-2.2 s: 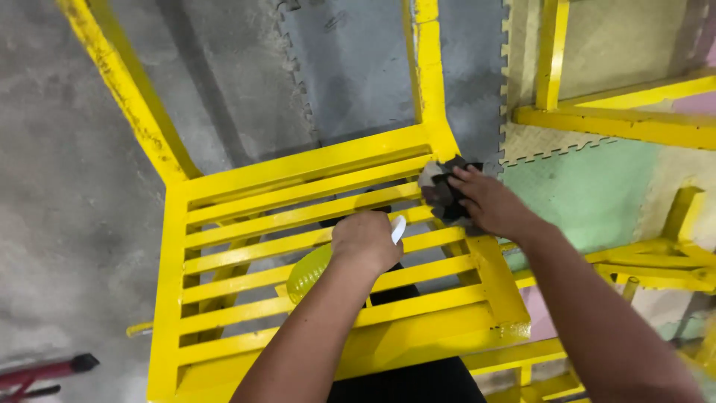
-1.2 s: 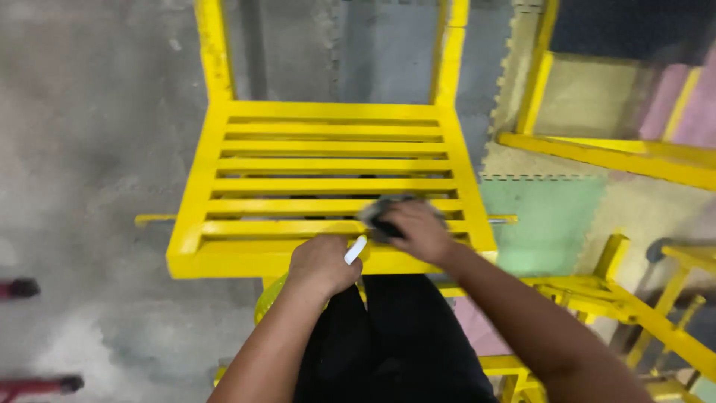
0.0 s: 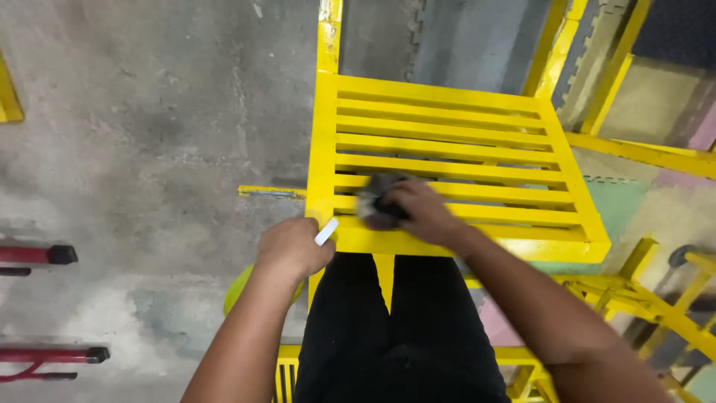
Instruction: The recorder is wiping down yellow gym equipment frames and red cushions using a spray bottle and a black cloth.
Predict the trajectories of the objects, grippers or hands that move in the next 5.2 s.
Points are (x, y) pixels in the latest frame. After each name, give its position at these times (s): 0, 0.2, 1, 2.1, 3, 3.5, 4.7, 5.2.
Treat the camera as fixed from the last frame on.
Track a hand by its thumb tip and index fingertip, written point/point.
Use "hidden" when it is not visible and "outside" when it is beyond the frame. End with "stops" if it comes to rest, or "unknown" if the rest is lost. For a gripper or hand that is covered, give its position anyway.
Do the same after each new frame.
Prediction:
yellow spray bottle with white nozzle: (271, 274) (281, 273) (415, 267) (404, 249) (344, 257) (438, 246) (346, 225) (316, 225)
black and grey cloth: (386, 201) (406, 203) (503, 204) (451, 178) (367, 174) (540, 185) (364, 149) (351, 153)
left hand: (328, 245)/(314, 242) (334, 240)/(322, 239) (472, 257)/(457, 252) (459, 229)/(446, 228) (399, 228)/(386, 226) (496, 234)/(482, 231) (398, 198)/(388, 199) (369, 195)/(359, 195)
right hand: (393, 221)/(382, 205) (415, 223)/(405, 202) (514, 226)/(502, 205) (460, 201)/(450, 177) (381, 195)/(374, 168) (559, 202)/(549, 181) (377, 175)/(366, 148) (363, 176)/(356, 150)

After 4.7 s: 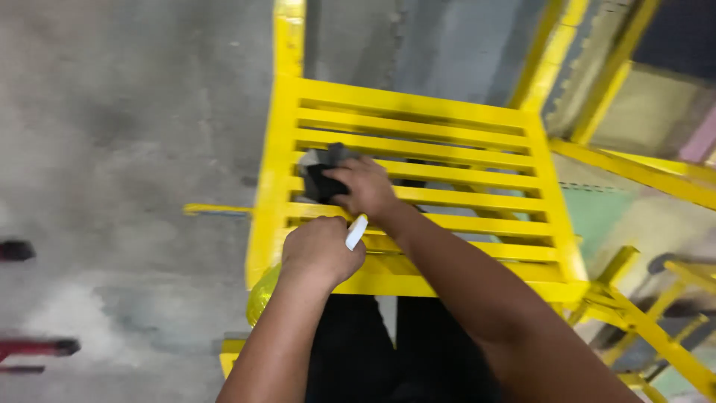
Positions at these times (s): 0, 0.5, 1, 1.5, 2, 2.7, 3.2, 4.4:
yellow spray bottle with white nozzle: (293, 274) (260, 273) (366, 266) (424, 266) (322, 254) (248, 233) (337, 245) (345, 244)
black and grey cloth: (327, 175) (312, 179) (440, 184) (509, 188) (383, 162) (296, 147) (383, 159) (384, 155)
left hand: (354, 245)/(344, 242) (321, 240)/(312, 236) (433, 253)/(419, 245) (489, 258)/(474, 251) (382, 223)/(369, 217) (311, 198)/(299, 197) (399, 218)/(380, 212) (404, 214)/(385, 211)
right hand: (341, 204)/(329, 174) (325, 204)/(318, 175) (453, 209)/(448, 183) (525, 213)/(520, 189) (394, 177)/(389, 152) (310, 176)/(307, 147) (393, 182)/(391, 155) (389, 182)/(381, 157)

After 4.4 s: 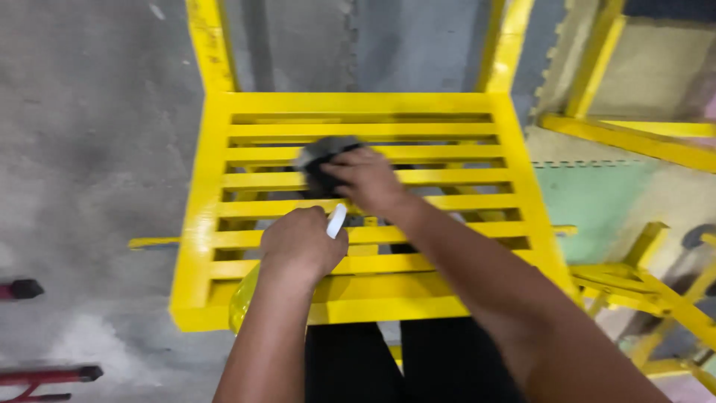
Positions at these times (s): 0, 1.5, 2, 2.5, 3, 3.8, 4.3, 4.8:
yellow spray bottle with white nozzle: (274, 274) (150, 185) (164, 177) (243, 180) (321, 190) (244, 180) (103, 243) (107, 276)
black and grey cloth: (329, 165) (358, 139) (316, 123) (362, 129) (481, 133) (385, 100) (214, 177) (205, 148)
left hand: (339, 234)/(323, 231) (202, 176)/(209, 173) (225, 169)/(230, 168) (311, 168)/(304, 163) (384, 179)/(378, 171) (310, 158)/(303, 152) (165, 200)/(160, 192) (158, 233)/(163, 228)
right hand: (339, 194)/(326, 168) (371, 159)/(357, 135) (327, 145)/(317, 122) (374, 148)/(372, 134) (466, 151)/(471, 137) (373, 112)/(380, 92) (210, 196)/(193, 171) (200, 162)/(199, 155)

